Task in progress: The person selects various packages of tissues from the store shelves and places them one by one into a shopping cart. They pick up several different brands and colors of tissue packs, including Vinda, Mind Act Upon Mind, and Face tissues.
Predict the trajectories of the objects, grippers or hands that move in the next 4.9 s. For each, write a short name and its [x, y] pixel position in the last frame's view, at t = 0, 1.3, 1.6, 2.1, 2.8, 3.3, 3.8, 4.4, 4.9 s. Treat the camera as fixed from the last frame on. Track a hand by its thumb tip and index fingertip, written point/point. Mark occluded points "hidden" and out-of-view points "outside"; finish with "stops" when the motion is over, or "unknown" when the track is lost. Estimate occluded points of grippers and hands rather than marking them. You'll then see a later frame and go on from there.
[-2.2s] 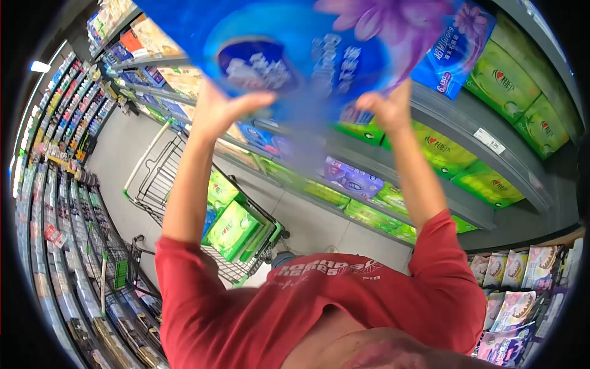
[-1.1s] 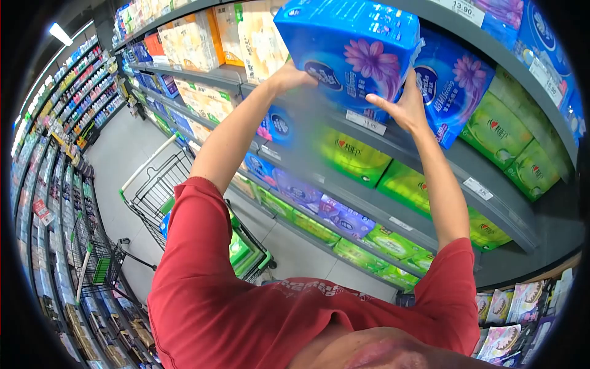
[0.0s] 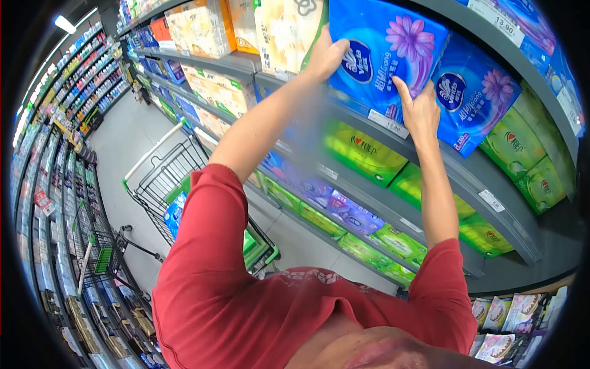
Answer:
blue Vinda tissue pack: [383, 57] [364, 83] stops
blue Vinda tissue pack: [176, 214] [176, 214] [176, 214] [178, 219] [195, 224] [226, 219] [398, 170] [509, 170] [498, 150]
left hand: [345, 43]/[336, 26] [244, 218]/[239, 209] [193, 247]/[187, 244] [184, 237]/[178, 238] [201, 251]/[194, 255] [211, 233]/[222, 230] [319, 183]/[317, 144] [469, 142]/[465, 106] [450, 135]/[455, 111]
right hand: [393, 82]/[429, 82] [379, 122]/[388, 121] [234, 195]/[235, 186] [192, 222]/[201, 220] [212, 227]/[216, 227] [248, 240]/[251, 219] [406, 227]/[439, 166] [489, 165]/[503, 151] [480, 164]/[504, 137]

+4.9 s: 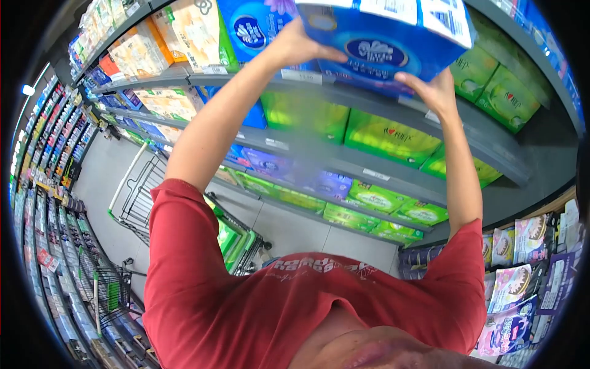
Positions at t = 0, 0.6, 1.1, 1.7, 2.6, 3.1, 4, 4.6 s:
blue Vinda tissue pack: [383, 42] [384, 29] [382, 27] [374, 36] [330, 78] stops
wire shopping cart with green trim: [198, 217] [198, 217] [198, 217] [198, 217] [198, 217] [204, 238] [226, 265] [266, 269]
left hand: [344, 57]/[344, 35] [341, 57]/[328, 22] [343, 54]/[326, 17] [345, 68]/[343, 29] [265, 222]/[261, 208] [251, 276]/[236, 265] [282, 287]/[270, 273] [313, 301]/[306, 290]
right hand: [398, 76]/[420, 43] [402, 71]/[422, 45] [402, 62]/[415, 40] [390, 64]/[412, 55] [371, 129]/[371, 118] [310, 224]/[314, 211] [331, 244]/[329, 242] [407, 294]/[408, 297]

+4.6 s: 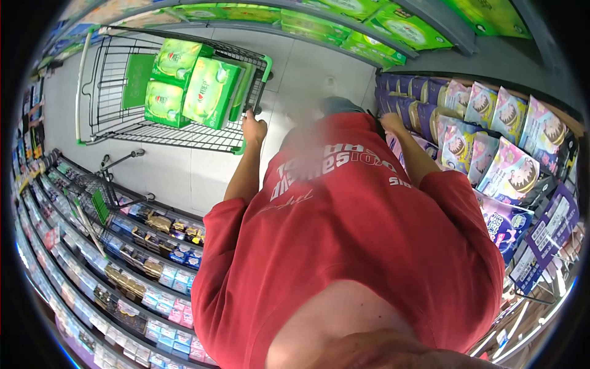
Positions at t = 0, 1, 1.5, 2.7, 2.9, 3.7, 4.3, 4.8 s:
wire shopping cart with green trim: [175, 90] [226, 98] [203, 99] stops
green tissue pack: [211, 91] [211, 91] [198, 92] hidden hidden hidden hidden hidden
left hand: [259, 122]/[251, 109] [278, 123]/[272, 117] [213, 120]/[211, 130] [117, 120]/[106, 100] [90, 39]/[87, 7] unknown
right hand: [380, 122]/[383, 126] [290, 65]/[288, 62] [243, 80]/[243, 63] unknown

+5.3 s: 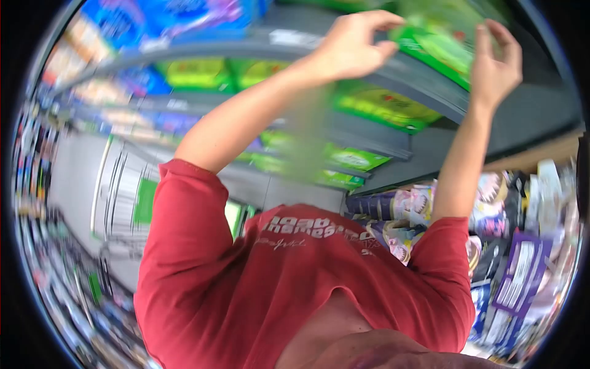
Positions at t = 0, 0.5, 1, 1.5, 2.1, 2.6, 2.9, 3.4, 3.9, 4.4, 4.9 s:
green tissue pack: [234, 218] [234, 218] [215, 226] [221, 225] [181, 233] [99, 160] [220, 15] outside outside outside outside
left hand: [394, 44]/[401, 23] [214, 206]/[208, 198] [218, 250]/[216, 254] [209, 241]/[216, 243] [171, 259]/[172, 257] [90, 237]/[83, 225] [142, 108]/[133, 95] outside outside outside [316, 11]/outside
right hand: [485, 26]/[493, 25] [195, 162]/[190, 154] [218, 218]/[220, 208] [211, 211]/[222, 209] [190, 221]/[198, 209] [150, 169]/[150, 106] [287, 58]/outside [399, 1]/outside [376, 11]/[414, 9] [377, 13]/[410, 11] [361, 22]/[374, 6]

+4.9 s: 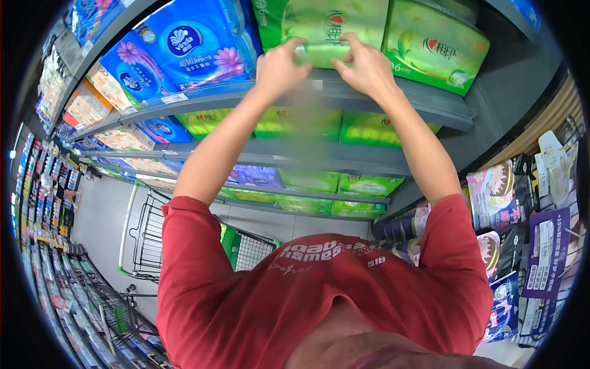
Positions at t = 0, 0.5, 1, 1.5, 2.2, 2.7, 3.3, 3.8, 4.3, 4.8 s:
green tissue pack: [323, 30] [323, 44] [321, 36] stops
green tissue pack: [205, 235] [205, 235] [205, 235] [205, 235] [208, 236] [212, 245] [203, 240] [351, 95] [440, 77] [463, 81]
left hand: [304, 57]/[303, 29] [312, 69]/[310, 36] [258, 205]/[251, 187] [218, 267]/[212, 268] [215, 251]/[213, 253] [210, 270]/[208, 270] [181, 265]/[172, 252] [275, 150]/[253, 105] [406, 70]/[394, 22] [440, 71]/[417, 8]
right hand: [343, 59]/[351, 41] [335, 64]/[345, 44] [242, 144]/[240, 139] [215, 247]/[223, 247] [220, 237]/[229, 238] [227, 247]/[235, 249] [233, 234]/[229, 203] [440, 74]/[436, 11] [506, 86]/[501, 47] [506, 78]/[504, 73]

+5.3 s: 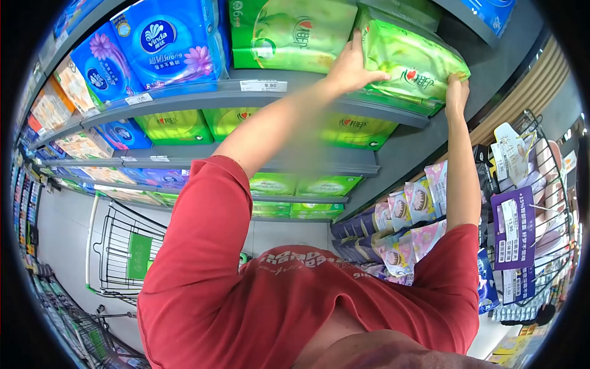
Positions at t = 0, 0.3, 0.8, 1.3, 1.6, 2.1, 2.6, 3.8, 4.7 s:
green tissue pack: [163, 279] [163, 279] [163, 279] [162, 282] [162, 282] [162, 283] [163, 276] [259, 53] [290, 55]
left hand: [388, 78]/[357, 28] [376, 82]/[358, 49] [221, 221]/[218, 212] [180, 295]/[177, 301] [176, 291]/[173, 299] [177, 292]/[176, 297] [164, 291]/[165, 298] [215, 54]/[206, 35] [252, 54]/[225, 22]
right hand: [452, 74]/[454, 71] [417, 51]/[432, 29] [173, 151]/[165, 146] [172, 268]/[177, 264] [171, 280]/[179, 274] [171, 283]/[180, 276] [156, 270]/[155, 252] [359, 35]/outside [342, 43]/[357, 15]

